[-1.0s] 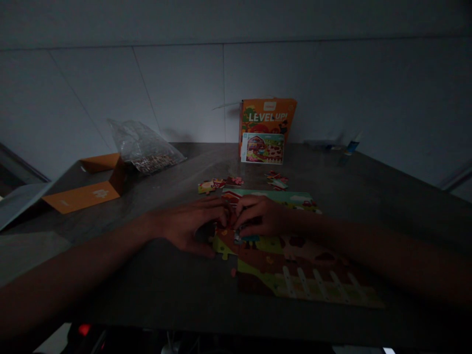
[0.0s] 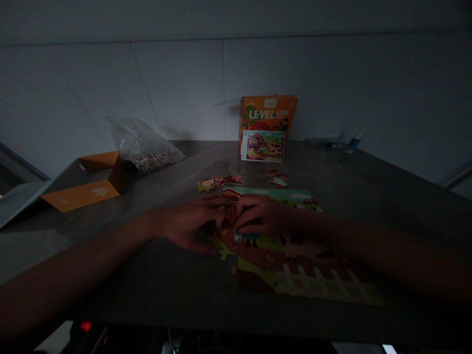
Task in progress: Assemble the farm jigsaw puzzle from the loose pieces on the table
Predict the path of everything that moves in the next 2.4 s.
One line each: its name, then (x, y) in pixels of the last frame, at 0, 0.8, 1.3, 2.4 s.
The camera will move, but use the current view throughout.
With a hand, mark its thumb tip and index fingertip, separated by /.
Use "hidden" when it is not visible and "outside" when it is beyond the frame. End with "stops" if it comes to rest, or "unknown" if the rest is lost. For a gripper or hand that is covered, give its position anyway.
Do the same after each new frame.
right hand: (241, 235)/(235, 232) (241, 235)/(234, 233) (241, 232)/(234, 232) (246, 241)/(236, 244)

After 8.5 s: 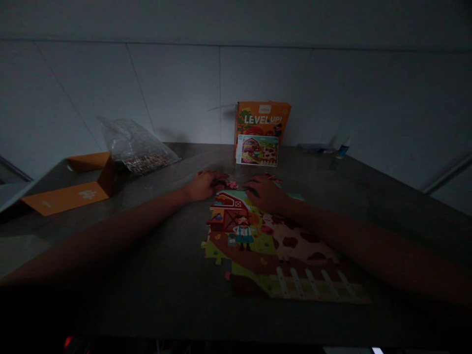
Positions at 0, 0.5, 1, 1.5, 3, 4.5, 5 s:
pink pig puzzle piece: hidden hidden (236, 190) (239, 188) (244, 184) (266, 178) hidden
red barn puzzle piece: (231, 184) (231, 184) hidden hidden (202, 182) hidden (200, 182)
left hand: (223, 186)/(228, 179) (226, 188)/(220, 182) (232, 185)/(230, 177) (232, 191)/(235, 179) (198, 186)/(190, 181) (222, 181)/(226, 175) (230, 199)/(244, 193)
right hand: (247, 192)/(242, 189) (246, 191)/(242, 189) (241, 192)/(240, 192) (246, 187)/(248, 195) (248, 183)/(250, 189) (266, 170)/(269, 175) (252, 182)/(250, 185)

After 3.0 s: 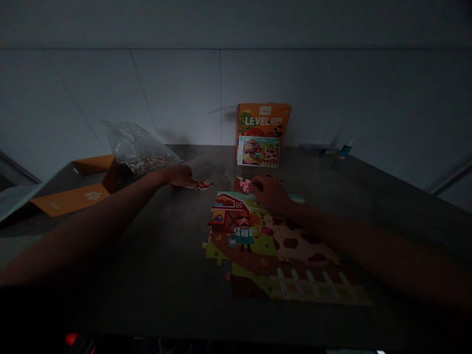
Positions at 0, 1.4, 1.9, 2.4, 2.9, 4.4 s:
pink pig puzzle piece: (246, 186) (267, 179) hidden hidden hidden hidden
left hand: (199, 187)/(192, 183) (223, 182)/(228, 176) (232, 201)/(245, 195) (223, 185)/(227, 181) (229, 192)/(240, 179) (229, 190)/(240, 183)
right hand: (249, 184)/(251, 190) (267, 172)/(270, 176) (253, 183)/(251, 186) (262, 186)/(265, 177) (264, 181)/(259, 171) (266, 178)/(264, 176)

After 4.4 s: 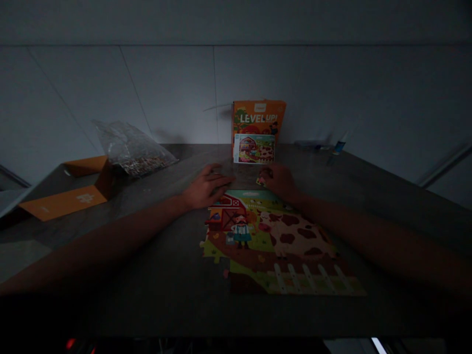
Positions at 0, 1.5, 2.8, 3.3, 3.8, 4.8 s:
pink pig puzzle piece: hidden (240, 186) (236, 190) (236, 188) (235, 189) (222, 256)
left hand: (226, 189)/(236, 181) (228, 194)/(238, 178) (229, 198)/(233, 192) (229, 194)/(236, 182) (228, 194)/(235, 182) (215, 269)/(236, 241)
right hand: (262, 175)/(260, 173) (248, 188)/(238, 180) (246, 195)/(238, 181) (246, 194)/(237, 182) (247, 194)/(237, 182) (248, 193)/(238, 187)

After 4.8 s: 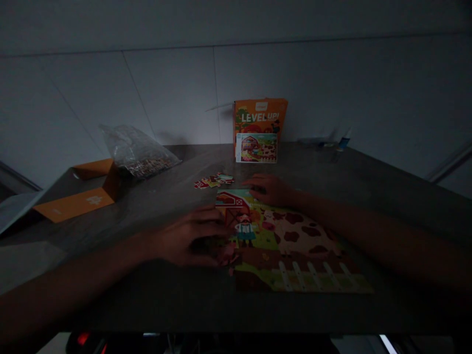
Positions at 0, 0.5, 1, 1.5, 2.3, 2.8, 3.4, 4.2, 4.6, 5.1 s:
pink pig puzzle piece: (226, 255) (222, 269) (224, 272) (224, 273) (219, 270) (233, 267) (229, 267) stops
left hand: (220, 267)/(240, 239) (217, 292)/(236, 267) (216, 290)/(235, 278) (215, 289)/(228, 283) (207, 275)/(231, 271) (229, 269)/(258, 251) (247, 232)/(254, 202) (222, 186)/(223, 179) (221, 185)/(221, 180) (215, 182)/(215, 180)
right hand: (251, 192)/(241, 186) (251, 191)/(242, 187) (251, 191)/(243, 187) (250, 191)/(243, 187) (292, 211)/(288, 192) (299, 205)/(291, 187) (264, 213)/(255, 195) (256, 218)/(257, 213) (268, 291)/(238, 236) unknown

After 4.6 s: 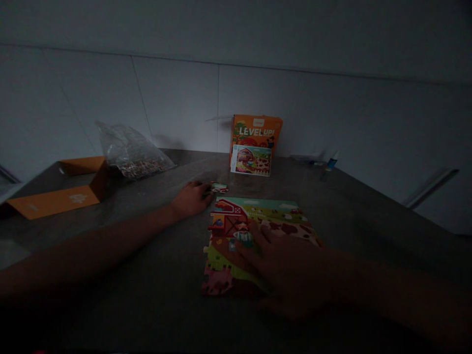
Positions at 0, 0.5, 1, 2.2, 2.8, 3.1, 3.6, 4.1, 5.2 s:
sky and barn roof puzzle piece: (219, 187) (219, 187) (219, 187) hidden (222, 186) (213, 183) (211, 200) stops
left hand: (214, 194)/(214, 188) (208, 190)/(208, 188) (212, 194)/(216, 188) (226, 220)/(230, 196) (219, 197)/(215, 181) (213, 191)/(207, 177) (207, 210)/(206, 198) (206, 213)/(212, 196) (203, 205)/(210, 202)

